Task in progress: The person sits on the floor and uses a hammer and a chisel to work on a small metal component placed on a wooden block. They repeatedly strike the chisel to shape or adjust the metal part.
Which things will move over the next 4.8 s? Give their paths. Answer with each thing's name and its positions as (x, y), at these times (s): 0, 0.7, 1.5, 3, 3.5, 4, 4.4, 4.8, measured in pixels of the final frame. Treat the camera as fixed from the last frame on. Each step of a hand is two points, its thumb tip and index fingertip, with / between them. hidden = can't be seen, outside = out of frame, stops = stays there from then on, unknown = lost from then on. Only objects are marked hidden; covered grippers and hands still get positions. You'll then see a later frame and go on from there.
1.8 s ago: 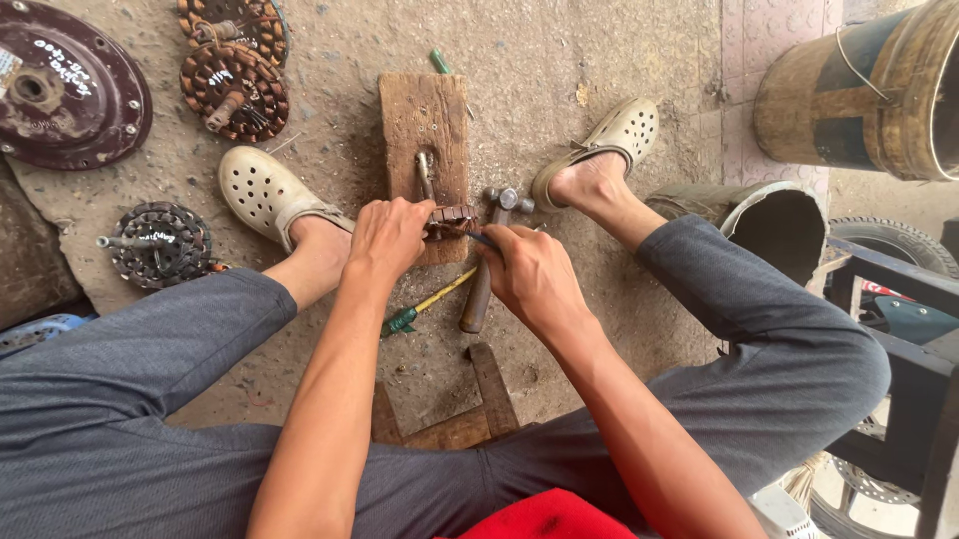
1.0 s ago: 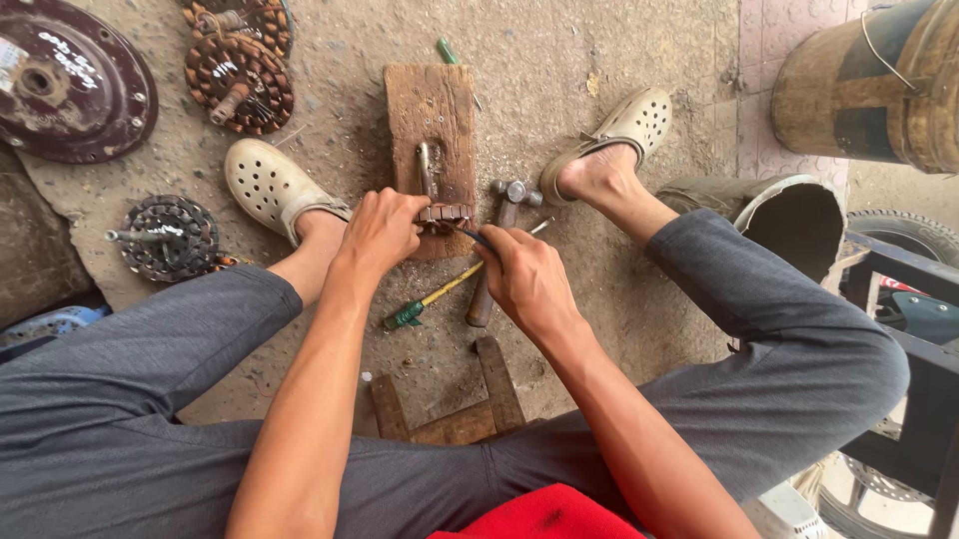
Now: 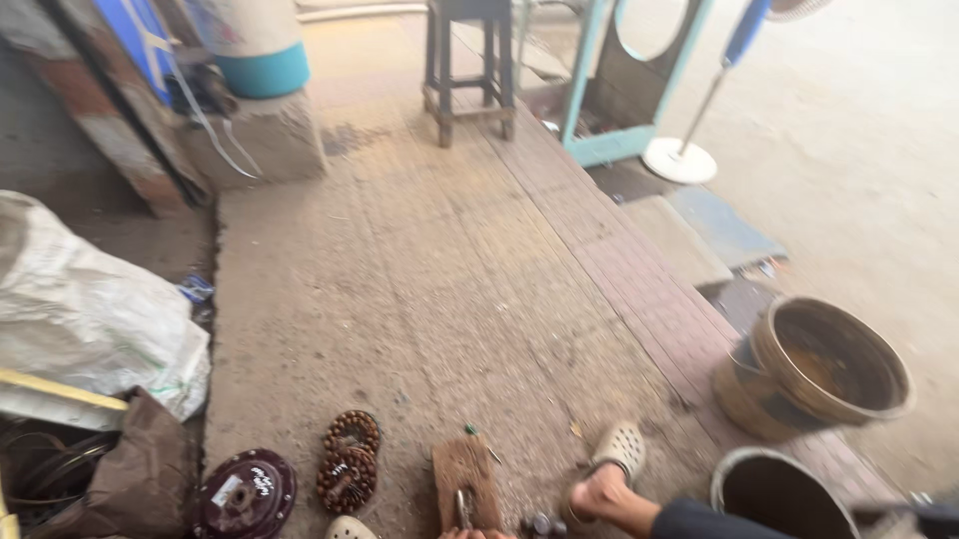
ball-peen hammer with wooden handle: (502, 477) (502, 477) (502, 477) (520, 479) (522, 490) (539, 488) (549, 487) (525, 453)
flat chisel with blue grip: hidden (451, 471) (459, 489) (462, 482) (459, 470) (467, 488) (461, 462) (456, 468)
copper-wound motor stator with shaft: (466, 530) (444, 461) (448, 463) (443, 471) (442, 464) (443, 477) (440, 455) (438, 462)
left hand: (475, 527)/(470, 483) (455, 478)/(439, 452) (458, 477)/(446, 446) (466, 480)/(442, 434) (468, 485)/(444, 439) (472, 497)/(444, 450) (471, 486)/(446, 452) (461, 479)/(442, 454)
right hand: (450, 430)/(451, 419) (460, 473)/(462, 464) (505, 478)/(522, 489) (547, 532)/(557, 520) outside/(557, 525) outside outside (535, 486)/(552, 488)

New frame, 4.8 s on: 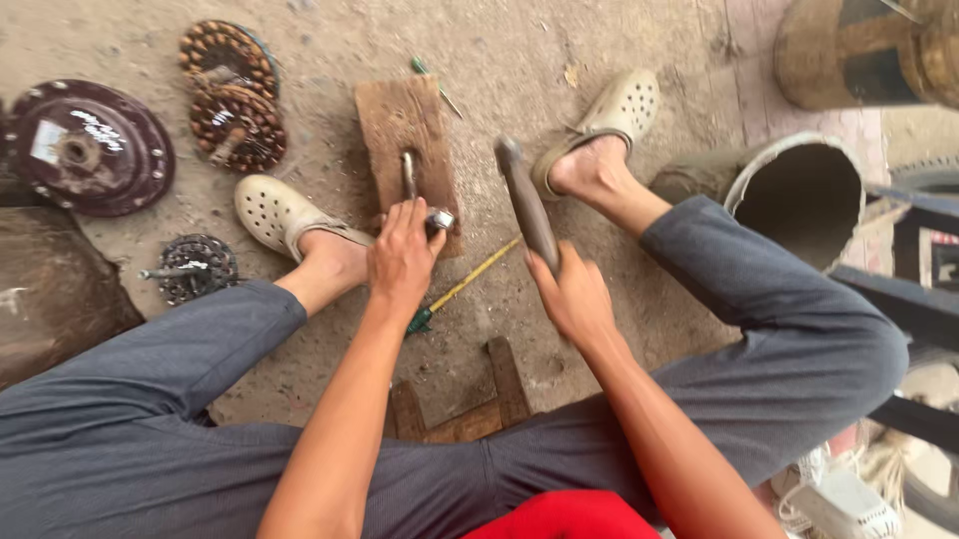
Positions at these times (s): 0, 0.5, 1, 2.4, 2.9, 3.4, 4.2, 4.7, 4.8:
ball-peen hammer with wooden handle: (529, 213) (517, 235) stops
flat chisel with blue grip: (437, 220) (443, 225) (456, 195) (475, 220) (447, 213) (439, 260) (520, 308) (528, 284) (524, 281)
left hand: (444, 233)/(420, 200) (447, 235)/(422, 199) (388, 178)/(404, 173) (381, 189)/(396, 180) (385, 183)/(397, 179) (385, 187)/(398, 183) (391, 234)/(397, 217) (385, 229)/(405, 206) (401, 228)/(405, 211)
right hand: (536, 260)/(555, 257) (463, 241)/(465, 203) (444, 203)/(442, 197) (484, 234)/(472, 212) (465, 235)/(464, 229) (442, 252)/(435, 257) (541, 316)/(521, 305) (542, 293)/(527, 286) (539, 291)/(524, 285)

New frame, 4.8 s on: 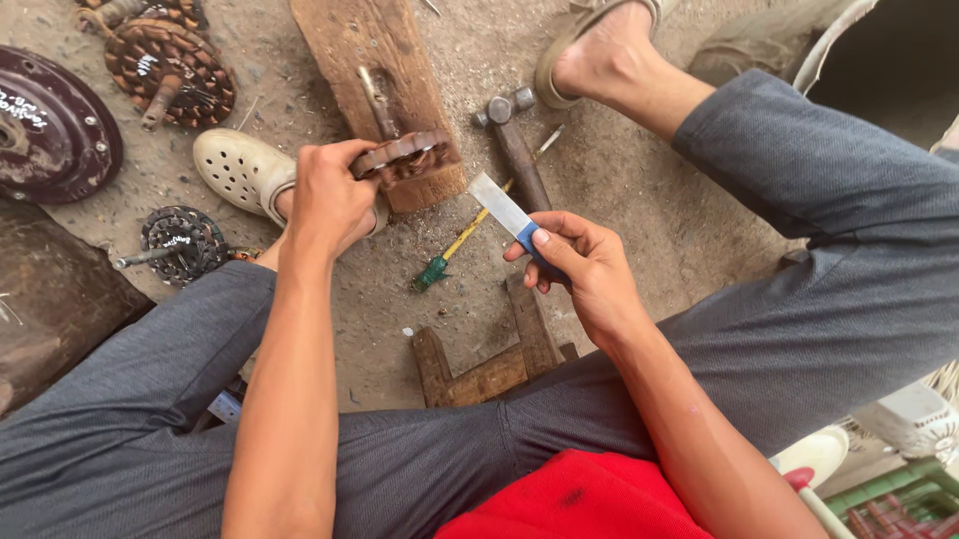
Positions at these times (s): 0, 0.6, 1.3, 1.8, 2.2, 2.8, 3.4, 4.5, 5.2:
ball-peen hammer with wooden handle: (523, 165) (523, 165) (523, 165) (523, 165) (523, 165) (520, 156) (550, 122) (498, 236) (505, 247)
flat chisel with blue grip: (520, 226) (495, 229) (416, 188) (401, 183) (405, 184) (410, 184) (414, 173) hidden (430, 187)
left hand: (377, 173)/(380, 152) (388, 171)/(387, 148) (381, 172)/(392, 150) (398, 190)/(396, 134) (407, 178)/(405, 156) (385, 171)/(416, 131) (403, 175)/(424, 132) (417, 175)/(425, 152) (418, 184)/(426, 145)
right hand: (539, 237)/(521, 229) (498, 234)/(487, 209) (438, 222)/(420, 189) (411, 221)/(403, 210) (411, 194)/(391, 180) (501, 191)/(558, 158) (556, 185)/(564, 194) (529, 300)/(560, 298) (537, 303)/(560, 314)

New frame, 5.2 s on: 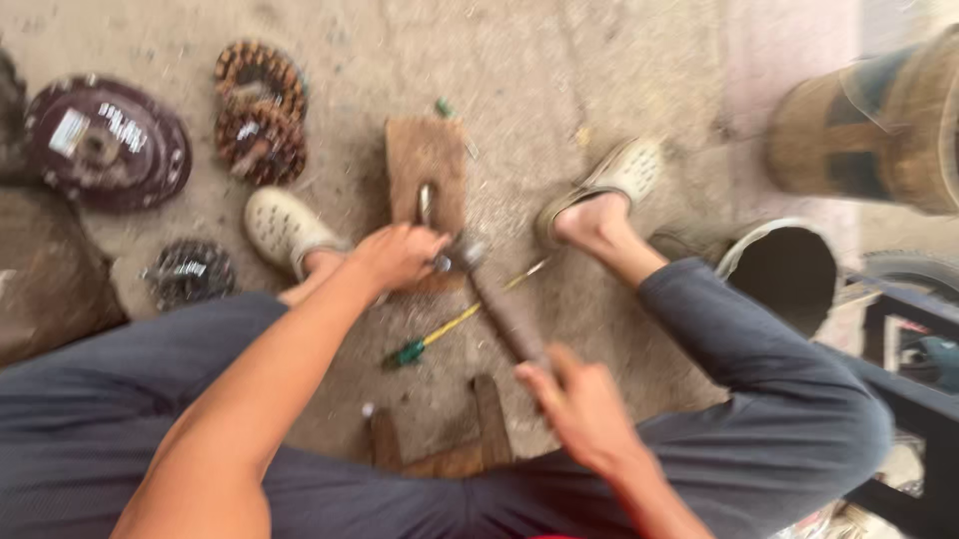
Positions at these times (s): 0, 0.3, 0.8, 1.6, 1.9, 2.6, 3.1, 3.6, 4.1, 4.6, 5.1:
ball-peen hammer with wooden handle: (506, 319) (499, 329) (543, 251) (524, 266) (525, 270) (513, 252) (483, 318) (531, 305) (530, 309) (494, 314) (539, 313)
flat chisel with blue grip: (444, 259) (445, 254) (448, 246) (400, 243) (402, 255) (415, 244) (430, 231) (446, 219) (444, 258) (445, 246) (446, 234)
copper-wound motor stator with shaft: (426, 243) (422, 250) (420, 230) (431, 230) (432, 231) (420, 230) (413, 234) (416, 203) (419, 238) (419, 229) (422, 212)
left hand: (434, 254)/(450, 226) (432, 252)/(450, 233) (447, 258)/(450, 250) (416, 238)/(400, 234) (417, 243)/(401, 244) (425, 236)/(416, 217) (436, 252)/(425, 222) (439, 249)/(425, 213) (440, 246)/(428, 216) (435, 246)/(435, 209) (424, 252)/(434, 219)
right hand: (532, 366)/(545, 382) (521, 360)/(541, 369) (539, 270)/(537, 304) (516, 275)/(525, 304) (517, 274)/(525, 304) (522, 318)/(535, 302) (507, 376)/(527, 340) (510, 378)/(535, 357) (526, 363)/(547, 353) (513, 377)/(537, 347) (532, 377)/(555, 357)

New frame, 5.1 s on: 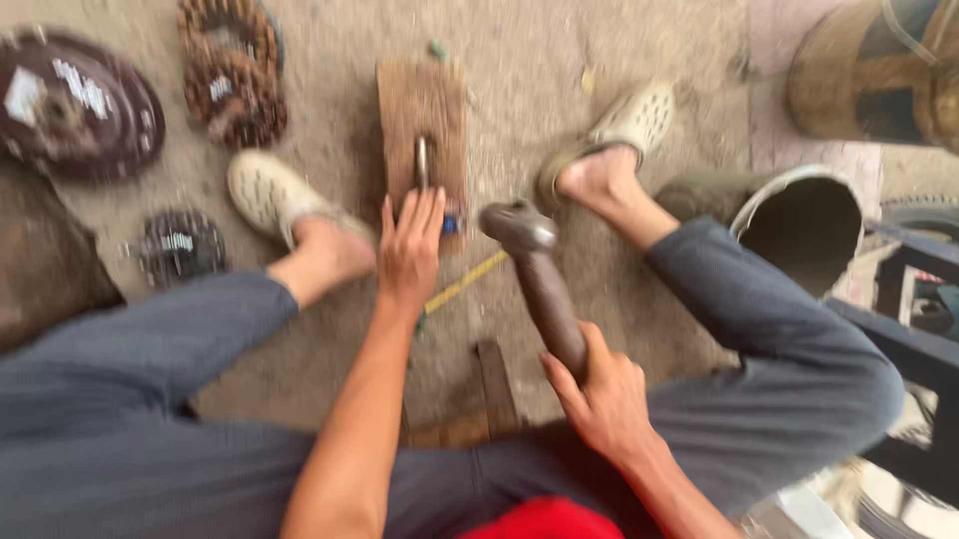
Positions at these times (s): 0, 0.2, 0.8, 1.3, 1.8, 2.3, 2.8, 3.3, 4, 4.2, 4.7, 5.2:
ball-peen hammer with wooden handle: (548, 299) (557, 235) (511, 256) (506, 238) stops
flat chisel with blue grip: (450, 223) (450, 226) (406, 208) (488, 256) (575, 307) (569, 301) (559, 299) (549, 291) (455, 239) (447, 229) (430, 227) (415, 226)
copper-wound motor stator with shaft: (424, 202) (422, 207) (433, 225) (433, 225) (421, 218) (429, 219) (433, 211) (426, 205) (427, 210) (425, 205) (416, 208) (423, 212)
left hand: (428, 242)/(436, 208) (432, 230)/(441, 203) (417, 216)/(409, 210) (438, 263)/(443, 241) (379, 224)/(394, 208) (398, 222)/(398, 192) (415, 212)/(407, 197) (402, 223)/(404, 196) (392, 219)/(413, 196) (392, 217)/(416, 196) (426, 233)/(403, 185) (429, 225)/(411, 180)
right hand: (546, 365)/(568, 344) (551, 275)/(557, 284) (502, 238)/(507, 226) (501, 289)/(503, 290) (579, 321)/(576, 303) (575, 313)/(573, 294) (565, 314)/(567, 293) (563, 300)/(555, 289) (463, 254)/(467, 239) (455, 240)/(460, 229) (412, 236)/(413, 203) (450, 203)/(462, 172)

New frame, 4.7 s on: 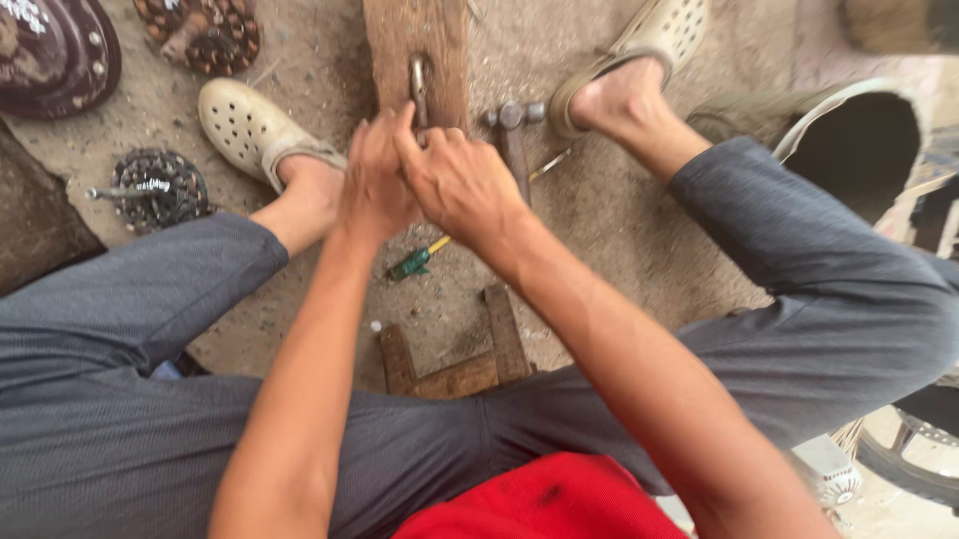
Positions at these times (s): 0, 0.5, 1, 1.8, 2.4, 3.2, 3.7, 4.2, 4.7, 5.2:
ball-peen hammer with wooden handle: (517, 169) (517, 169) (530, 174) (532, 211) (609, 271) (604, 252) (605, 250) (495, 252) (540, 208) (543, 208)
flat chisel with blue grip: (437, 158) (419, 157) (415, 163) (434, 148) (340, 142) (365, 153) (398, 148) (387, 136) (378, 125) (399, 149)
left hand: (431, 165)/(404, 106) (435, 156)/(414, 100) (433, 155)/(411, 97) (451, 174)/(420, 112) (354, 130)/(366, 126) (389, 142)/(393, 136) (417, 139)/(408, 121) (415, 150)/(414, 96) (403, 126)/(396, 114) (421, 146)/(392, 115)
right hand: (415, 168)/(416, 128) (460, 128)/(474, 92) (514, 203)/(541, 213) (532, 332)/(563, 325) (597, 317)/(585, 327) (602, 295)/(582, 305) (599, 291)/(581, 301) (518, 326)/(538, 289) (541, 280)/(554, 274) (547, 266)/(554, 273)

